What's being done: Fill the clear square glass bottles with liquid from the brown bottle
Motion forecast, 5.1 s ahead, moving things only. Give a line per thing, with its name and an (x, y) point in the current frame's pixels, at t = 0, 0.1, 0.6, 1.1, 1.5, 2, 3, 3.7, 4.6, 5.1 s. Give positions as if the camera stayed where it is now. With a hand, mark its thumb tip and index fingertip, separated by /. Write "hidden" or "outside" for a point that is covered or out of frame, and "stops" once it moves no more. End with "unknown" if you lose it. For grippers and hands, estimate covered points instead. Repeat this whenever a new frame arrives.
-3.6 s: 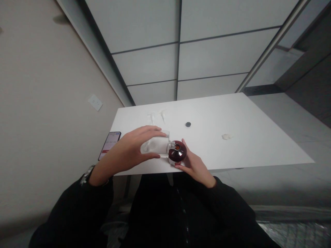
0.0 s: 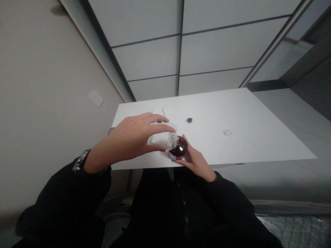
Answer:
clear square glass bottle: (164, 138) (164, 138) (165, 137) (166, 137) (167, 137) (170, 138) (174, 140) (175, 139) (161, 133) (157, 127)
left hand: (164, 146)/(172, 132) (165, 145)/(172, 132) (165, 144)/(173, 131) (164, 145)/(173, 131) (162, 146)/(174, 132) (166, 144)/(177, 133) (169, 146)/(183, 138) (178, 149)/(185, 140) (167, 149)/(162, 112) (152, 143)/(149, 113)

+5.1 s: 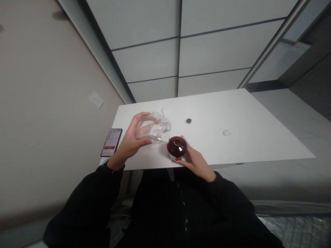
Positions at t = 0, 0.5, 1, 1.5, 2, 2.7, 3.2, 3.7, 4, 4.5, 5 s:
clear square glass bottle: (156, 128) (160, 130) (167, 131) (172, 133) (174, 133) (182, 137) (175, 132) (165, 131) (157, 129) (153, 129) (165, 131)
left hand: (151, 144)/(148, 114) (163, 146)/(158, 117) (169, 147)/(169, 115) (170, 149)/(178, 116) (174, 145)/(182, 116) (180, 144)/(185, 125) (174, 144)/(184, 118) (166, 146)/(167, 118) (155, 142)/(152, 118) (157, 144)/(148, 115) (166, 145)/(166, 116)
right hand: (176, 161)/(180, 135) (175, 161)/(179, 136) (175, 161)/(180, 135) (176, 161)/(179, 137) (175, 160)/(178, 139) (175, 161)/(177, 143) (175, 161)/(178, 139) (175, 161)/(179, 138) (176, 161)/(178, 139) (175, 160)/(178, 141) (175, 160)/(179, 138)

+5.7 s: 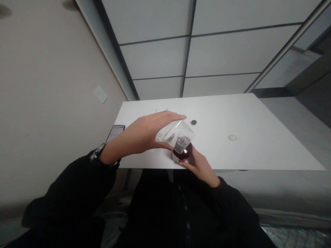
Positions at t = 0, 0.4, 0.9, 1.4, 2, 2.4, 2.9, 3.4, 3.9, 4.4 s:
clear square glass bottle: (178, 134) (181, 136) (185, 134) (190, 135) (196, 137) (197, 137) (183, 136) (176, 132) (161, 137) (152, 140)
left hand: (177, 149)/(186, 119) (179, 145)/(193, 122) (183, 145)/(197, 119) (187, 148)/(199, 122) (193, 148)/(197, 125) (192, 148)/(197, 126) (185, 150)/(190, 122) (179, 145)/(178, 116) (151, 140)/(155, 121) (137, 141)/(154, 130)
right hand: (179, 161)/(184, 139) (178, 161)/(184, 140) (178, 161)/(182, 142) (179, 162)/(182, 143) (178, 162)/(180, 149) (178, 162)/(179, 149) (179, 161)/(182, 141) (178, 162)/(183, 139) (178, 162)/(182, 142) (178, 162)/(183, 142)

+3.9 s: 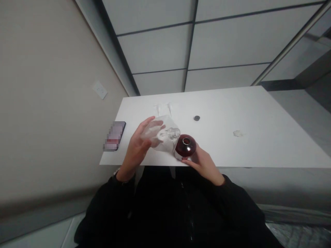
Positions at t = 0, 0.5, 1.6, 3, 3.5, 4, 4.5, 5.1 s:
clear square glass bottle: (164, 134) (154, 137) (180, 129) (188, 129) (167, 125) (174, 122) (174, 127) (172, 130)
round brown bottle: (185, 147) (186, 148) (187, 147) (185, 148) (186, 146) (187, 147) (187, 147) (202, 135)
left hand: (152, 138)/(156, 117) (138, 139)/(156, 126) (184, 147)/(186, 112) (193, 144)/(202, 110) (167, 137)/(165, 114) (171, 131)/(172, 116) (170, 136)/(169, 122) (168, 141)/(167, 113)
right hand: (181, 159)/(185, 139) (181, 159)/(186, 139) (181, 158)/(188, 136) (182, 158)/(187, 138) (181, 158)/(188, 137) (181, 158)/(188, 139) (179, 161)/(189, 135) (192, 143)/(204, 125)

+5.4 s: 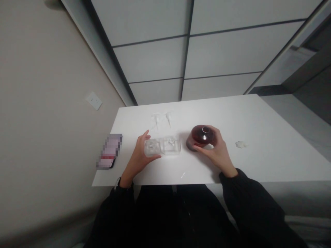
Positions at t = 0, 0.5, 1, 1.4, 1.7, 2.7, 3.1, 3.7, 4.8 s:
clear square glass bottle: (153, 147) (155, 147) (154, 147) (161, 169) (175, 168) (178, 167) stops
round brown bottle: (202, 136) (198, 135) (198, 136) (206, 142) (210, 157) (197, 160) (198, 159) (198, 158) (199, 156)
left hand: (160, 156)/(149, 131) (161, 155)/(150, 132) (161, 155)/(152, 137) (170, 180)/(158, 157) (183, 180)/(170, 157) (182, 179)/(172, 157) stops
right hand: (193, 145)/(202, 127) (190, 144)/(198, 126) (189, 146)/(198, 125) (194, 153)/(206, 131) (198, 167)/(209, 143) (194, 166)/(196, 146) (197, 162)/(196, 145) (198, 160)/(196, 144) (201, 157)/(193, 146)

